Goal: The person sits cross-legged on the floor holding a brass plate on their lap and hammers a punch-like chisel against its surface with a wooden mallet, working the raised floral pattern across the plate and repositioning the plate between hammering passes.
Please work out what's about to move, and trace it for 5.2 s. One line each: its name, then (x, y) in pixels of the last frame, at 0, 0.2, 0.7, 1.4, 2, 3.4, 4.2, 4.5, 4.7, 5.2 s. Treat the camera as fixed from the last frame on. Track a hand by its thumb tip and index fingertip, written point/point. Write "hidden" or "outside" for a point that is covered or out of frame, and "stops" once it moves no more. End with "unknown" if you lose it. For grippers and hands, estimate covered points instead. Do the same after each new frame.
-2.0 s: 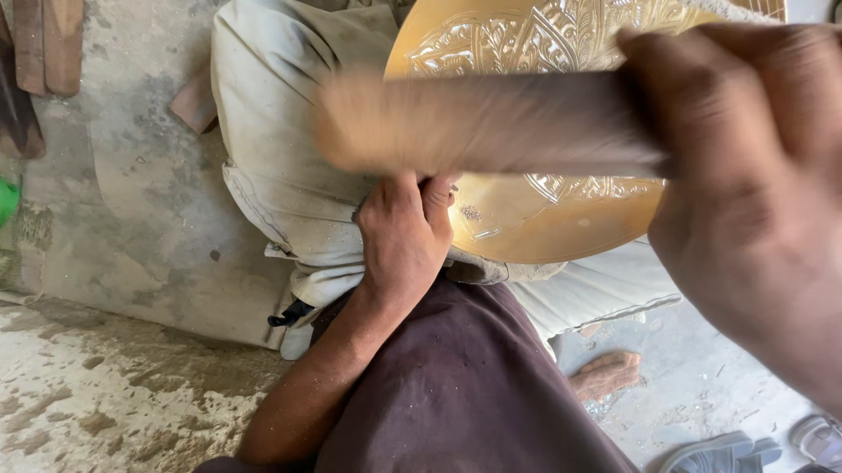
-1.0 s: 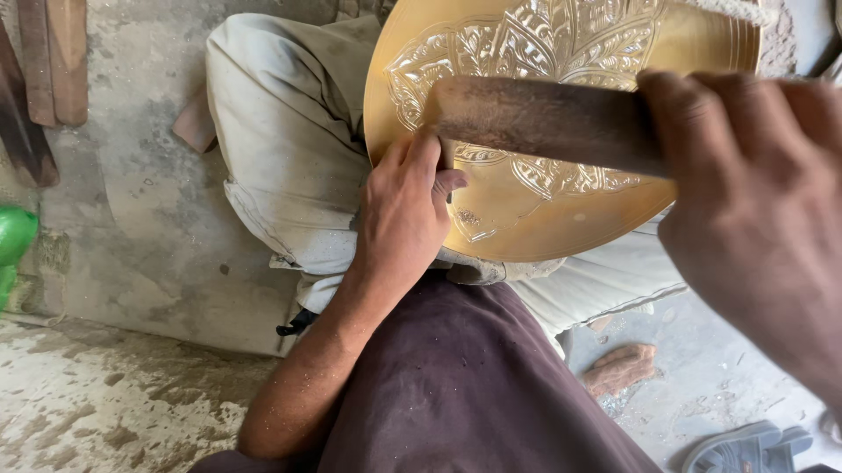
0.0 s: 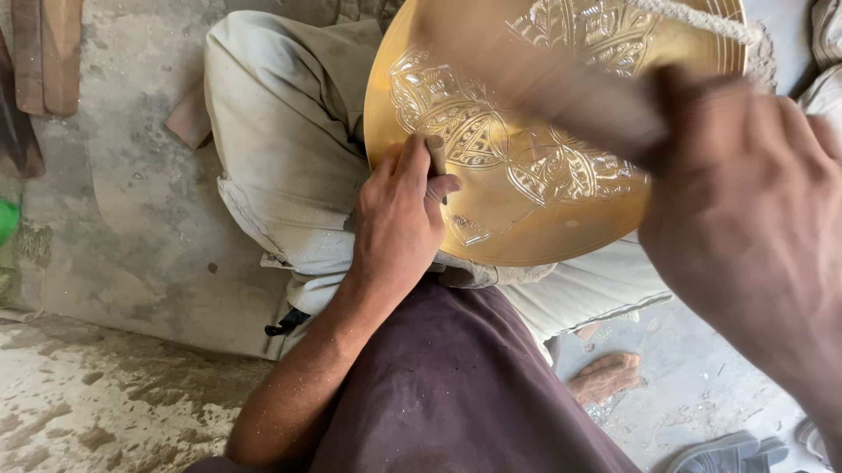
wooden mallet stick: (599, 105) (629, 70) (576, 105) (566, 142) (554, 140) (606, 144) (594, 137) (588, 133) (592, 139) (654, 61)
small punch chisel: (438, 163) (437, 161) (435, 169) (439, 187) (440, 192) (461, 187) (457, 193) stops
left hand: (458, 177)/(437, 157) (458, 177)/(432, 157) (460, 180)/(429, 162) (466, 189)/(432, 182) (463, 191)/(431, 176) (484, 198)/(452, 182) (482, 201)/(446, 192) (484, 203)/(448, 198) (488, 204)/(451, 204) (490, 207)/(453, 206)
right hand: (686, 126)/(680, 74) (683, 128)/(699, 67) (695, 127)/(672, 55) (674, 134)/(663, 88) (664, 119)/(635, 66) (713, 151)/(681, 87) (711, 127)/(658, 74) (695, 110)/(664, 73) (690, 136)/(664, 85) (705, 116)/(699, 48)

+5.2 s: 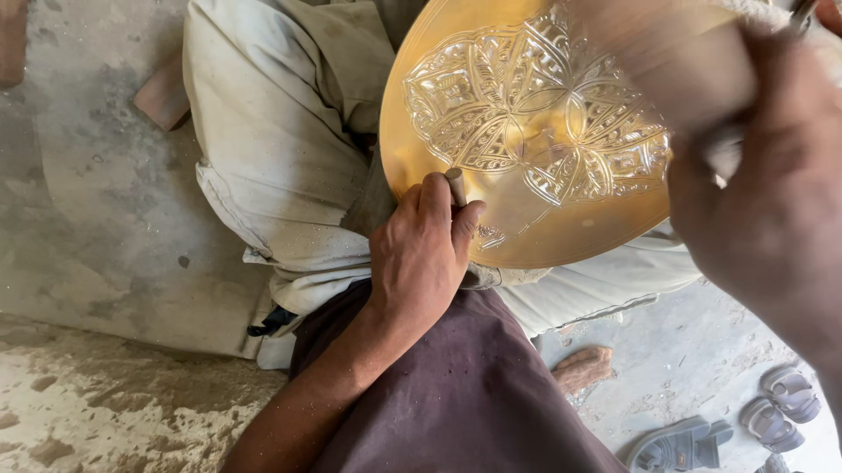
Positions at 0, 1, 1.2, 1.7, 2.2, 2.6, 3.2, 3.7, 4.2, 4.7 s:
engraved brass plate: (566, 105) (566, 105) (566, 105) (566, 105) (566, 105) (558, 128) (721, 233) (534, 124) (569, 152) (572, 155)
wooden mallet stick: (684, 72) (618, 147) (611, 154) (629, 95) (761, 257) (648, 300) (633, 311) (551, 309) stops
small punch chisel: (458, 192) (473, 208) (473, 201) (467, 195) (224, 161) (339, 82) (426, 144) (300, 97) hidden hidden
left hand: (486, 205)/(448, 203) (496, 215)/(463, 212) (499, 217)/(464, 213) (493, 217)/(458, 212) (262, 158)/(244, 165) (387, 85)/(358, 66) (488, 96)/(470, 81) (343, 64)/(329, 62) (390, 41)/outside (423, 41)/(426, 9)
right hand: (708, 127)/(710, 60) (713, 121)/(676, 101) (712, 144)/(675, 128) (713, 125)/(699, 102) (666, 246)/(704, 244) (585, 277)/(617, 280) (576, 277)/(603, 278) (595, 173)/(607, 154) (626, 156)/(594, 164) (639, 159)/(601, 166)

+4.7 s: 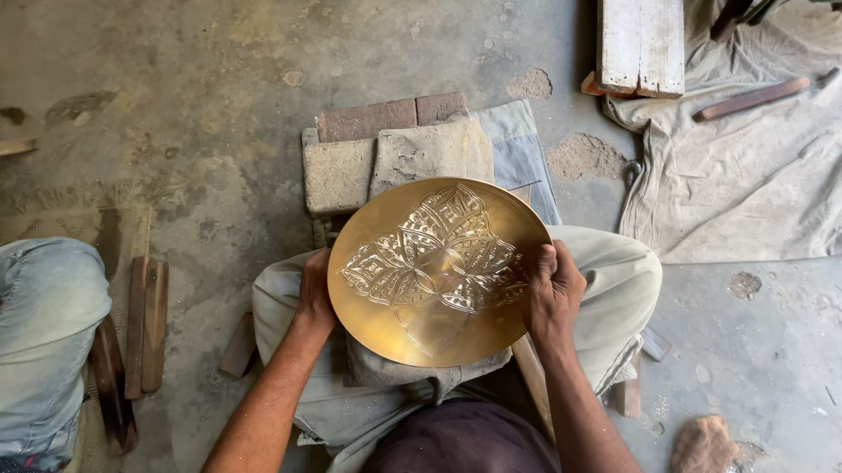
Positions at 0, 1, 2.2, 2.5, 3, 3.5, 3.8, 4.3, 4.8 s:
engraved brass plate: (442, 271) (412, 276) (416, 265) (418, 266) (414, 259) stops
wooden mallet stick: (533, 381) (533, 381) (533, 381) (533, 381) (553, 401) (593, 351) (622, 267) (492, 225) (489, 208)
small punch chisel: hidden (404, 163) (407, 145) (403, 157) (283, 342) (396, 274) (429, 265) (437, 257) (440, 264)
white rope: hidden (414, 177) (410, 198) stops
beige padding cloth: (432, 155) (432, 155) (447, 157) (452, 169) (477, 368) stops
left hand: (370, 252)/(364, 236) (432, 186)/(427, 167) (441, 149)/(408, 159) (430, 161)/(399, 173) (305, 331)/(294, 326) (420, 282)/(391, 254) (444, 274)/(428, 254) (447, 271)/(436, 250) (447, 278)/(435, 258)
right hand: (545, 241)/(535, 258) (482, 171)/(487, 154) (515, 231)/(519, 244) (528, 246)/(522, 254) (536, 330)/(549, 312) (586, 307)/(586, 316) (584, 308)/(616, 288) (563, 218)/(558, 190) (585, 202)/(559, 184)

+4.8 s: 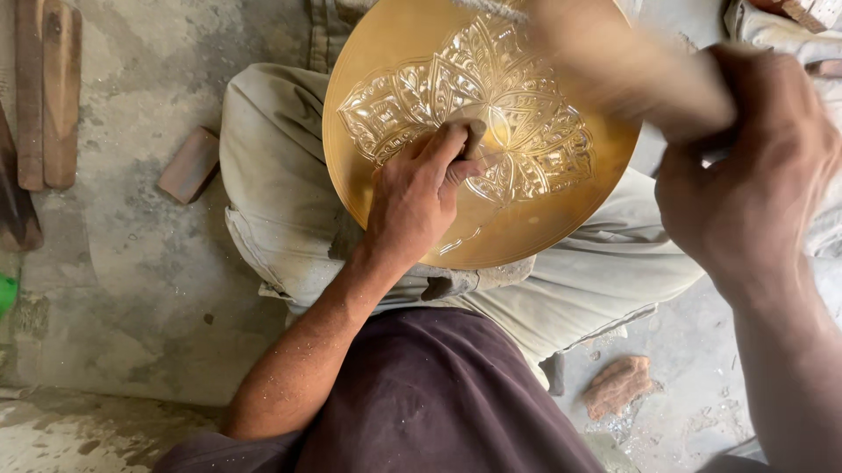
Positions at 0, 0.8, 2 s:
wooden mallet stick: (651, 79) (708, 93) (590, 86)
small punch chisel: (474, 141) (460, 153) (446, 180)
left hand: (474, 161)/(470, 131) (472, 169)/(458, 144) (475, 186)/(454, 184)
right hand: (701, 122)/(689, 86) (689, 122)/(654, 83) (664, 120)/(633, 85)

